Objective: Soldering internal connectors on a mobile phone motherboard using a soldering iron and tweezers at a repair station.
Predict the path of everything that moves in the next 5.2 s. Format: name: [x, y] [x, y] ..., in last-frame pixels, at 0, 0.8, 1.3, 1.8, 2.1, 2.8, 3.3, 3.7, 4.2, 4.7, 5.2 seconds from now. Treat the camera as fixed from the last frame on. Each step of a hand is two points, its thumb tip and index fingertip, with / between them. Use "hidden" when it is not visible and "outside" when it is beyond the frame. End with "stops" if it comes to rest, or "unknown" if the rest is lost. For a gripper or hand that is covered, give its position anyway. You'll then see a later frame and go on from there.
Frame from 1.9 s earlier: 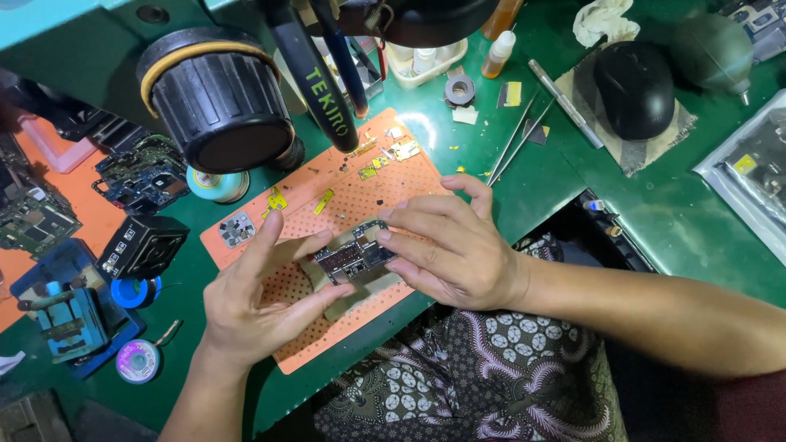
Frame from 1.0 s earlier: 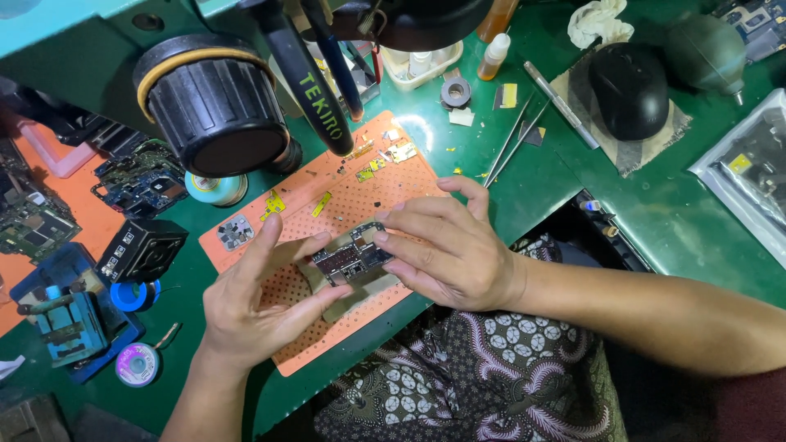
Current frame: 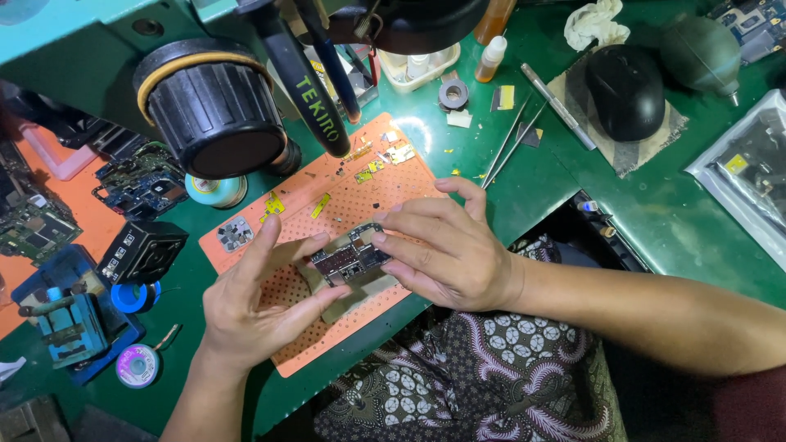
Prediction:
left hand: [347, 290]/[275, 223] [347, 291]/[275, 223] [345, 291]/[275, 223] [345, 291]/[275, 222] [346, 291]/[275, 222] [346, 294]/[274, 223] [346, 294]/[273, 225] [351, 308]/[274, 224] [351, 301]/[275, 224] [348, 300]/[270, 231] [351, 307]/[270, 227]

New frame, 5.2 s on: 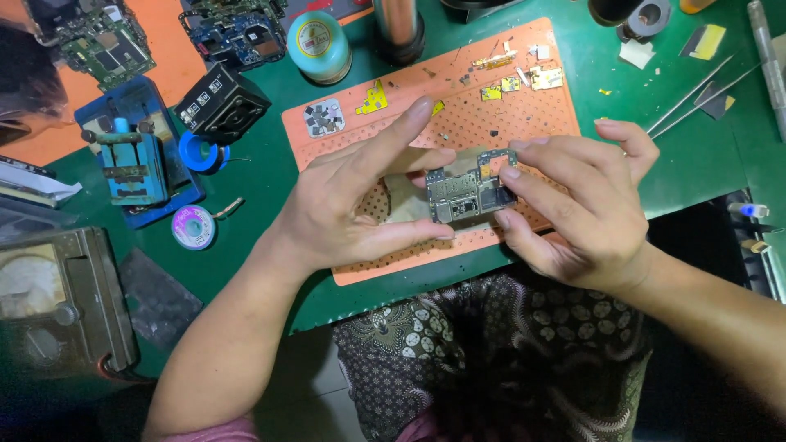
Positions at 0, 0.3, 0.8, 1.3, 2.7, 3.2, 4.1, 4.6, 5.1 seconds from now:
small phone motherboard: [470, 189] [464, 187] [453, 185] [453, 186] [467, 183] [460, 185] [452, 176] stops
red multimeter probe: hidden hidden hidden hidden hidden hidden [305, 336] [340, 376] outside
black multimeter probe: hidden hidden hidden hidden hidden hidden [311, 332] [348, 370] outside
left hand: [455, 240]/[420, 113] [452, 234]/[422, 112] [450, 228]/[425, 109] [450, 229]/[425, 107] [448, 228]/[424, 106] [430, 243]/[440, 176] [302, 338]/[307, 343] outside outside
right hand: [499, 209]/[504, 174] [499, 203]/[503, 172] [510, 202]/[513, 170] [513, 201]/[516, 168] [488, 202]/[494, 172] [476, 206]/[466, 178] [494, 220]/[488, 209] outside outside

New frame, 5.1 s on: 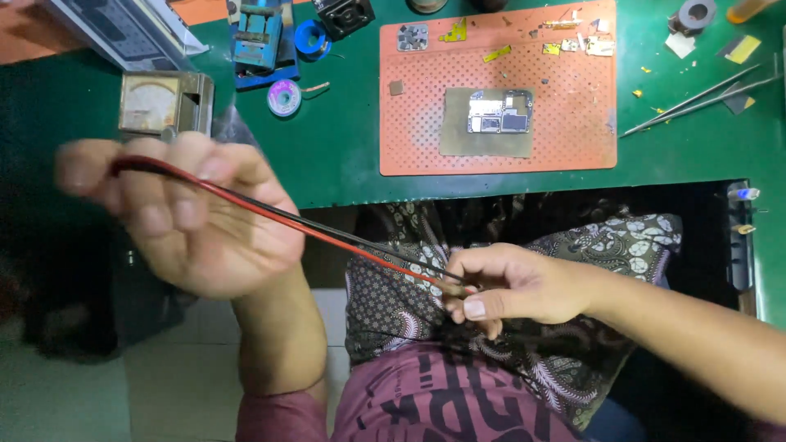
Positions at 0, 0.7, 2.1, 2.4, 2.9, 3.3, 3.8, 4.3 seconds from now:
small phone motherboard: [500, 112] [500, 112] [500, 112] [500, 112] [500, 112] [492, 103] [483, 84] [483, 84]
red multimeter probe: [457, 291] [449, 262] [411, 58] [420, 70] [423, 87] [425, 94] [430, 101] [418, 95]
black multimeter probe: [469, 286] [511, 253] [587, 111] [581, 136] [575, 118] [548, 141] [544, 144] [554, 151]
left hand: [121, 187]/[79, 197] [496, 276]/[533, 262] [444, 77]/[451, 54] [450, 83]/[450, 64] [445, 98]/[449, 77] [441, 104]/[442, 81] [444, 111]/[438, 79] [431, 74]/[423, 89]
right hand: [465, 316]/[455, 309] [528, 267]/[503, 292] [565, 122]/[565, 88] [559, 128]/[570, 100] [527, 120]/[525, 107] [502, 134]/[501, 124] [505, 139]/[503, 126] [507, 145]/[509, 135]

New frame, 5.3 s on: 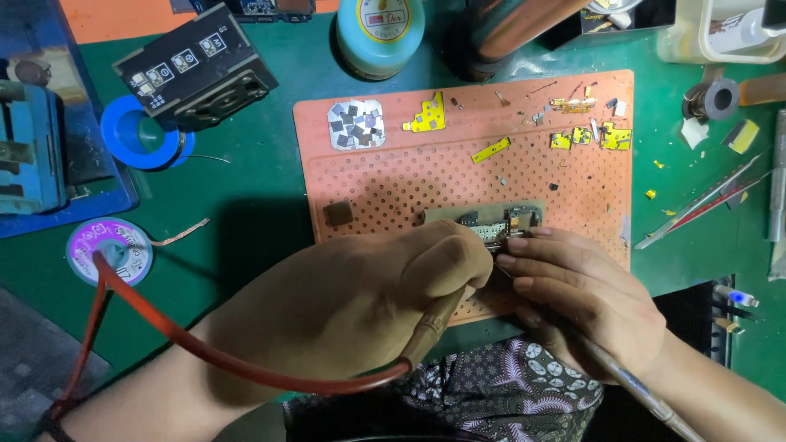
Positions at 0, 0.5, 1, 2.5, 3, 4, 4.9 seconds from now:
red multimeter probe: [432, 324] [433, 327] [435, 328] [459, 303] [465, 318] [530, 265] [474, 321]
black multimeter probe: [608, 362] [604, 364] [603, 364] [547, 307] [559, 307] stops
left hand: [441, 301]/[455, 308] [431, 304]/[455, 304] [430, 306]/[451, 306] [447, 308]/[475, 282] [415, 304]/[435, 283] [280, 194]/[293, 175] [396, 316]/[432, 250]
right hand: [528, 321]/[519, 285] [522, 318]/[521, 285] [517, 317]/[520, 285] [527, 303]/[523, 278] [536, 297]/[528, 271] stops

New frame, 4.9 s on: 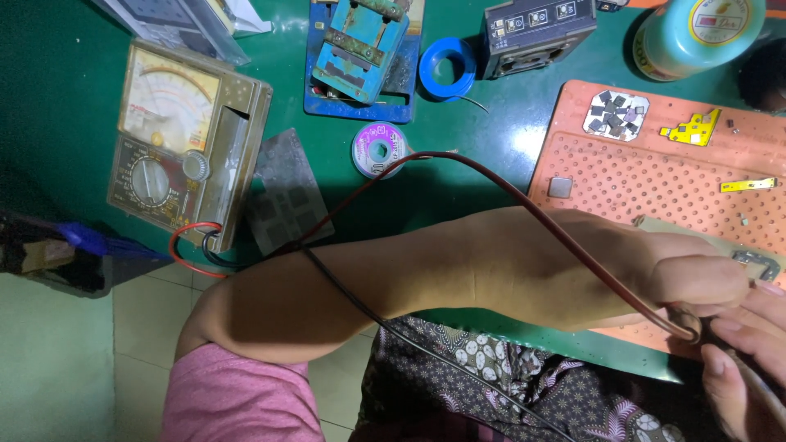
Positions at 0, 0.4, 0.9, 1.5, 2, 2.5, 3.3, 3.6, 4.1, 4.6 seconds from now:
red multimeter probe: [698, 331] [672, 314] [640, 292] [649, 296] [652, 289] [650, 292] [657, 294] [651, 292] [651, 295] [659, 300]
black multimeter probe: [752, 381] outside outside outside outside outside outside outside outside outside
left hand: [607, 293]/[667, 252] [672, 332]/[676, 324] [683, 325]/[688, 313] [689, 327]/[687, 312] [682, 318]/[687, 304] [681, 319]/[687, 304] [682, 323]/[692, 307] [678, 320]/[687, 305] [680, 321]/[686, 306] [687, 325]/[694, 312]
right hand: [721, 356]/[719, 327] [711, 358]/[707, 324] outside outside outside outside outside outside outside outside

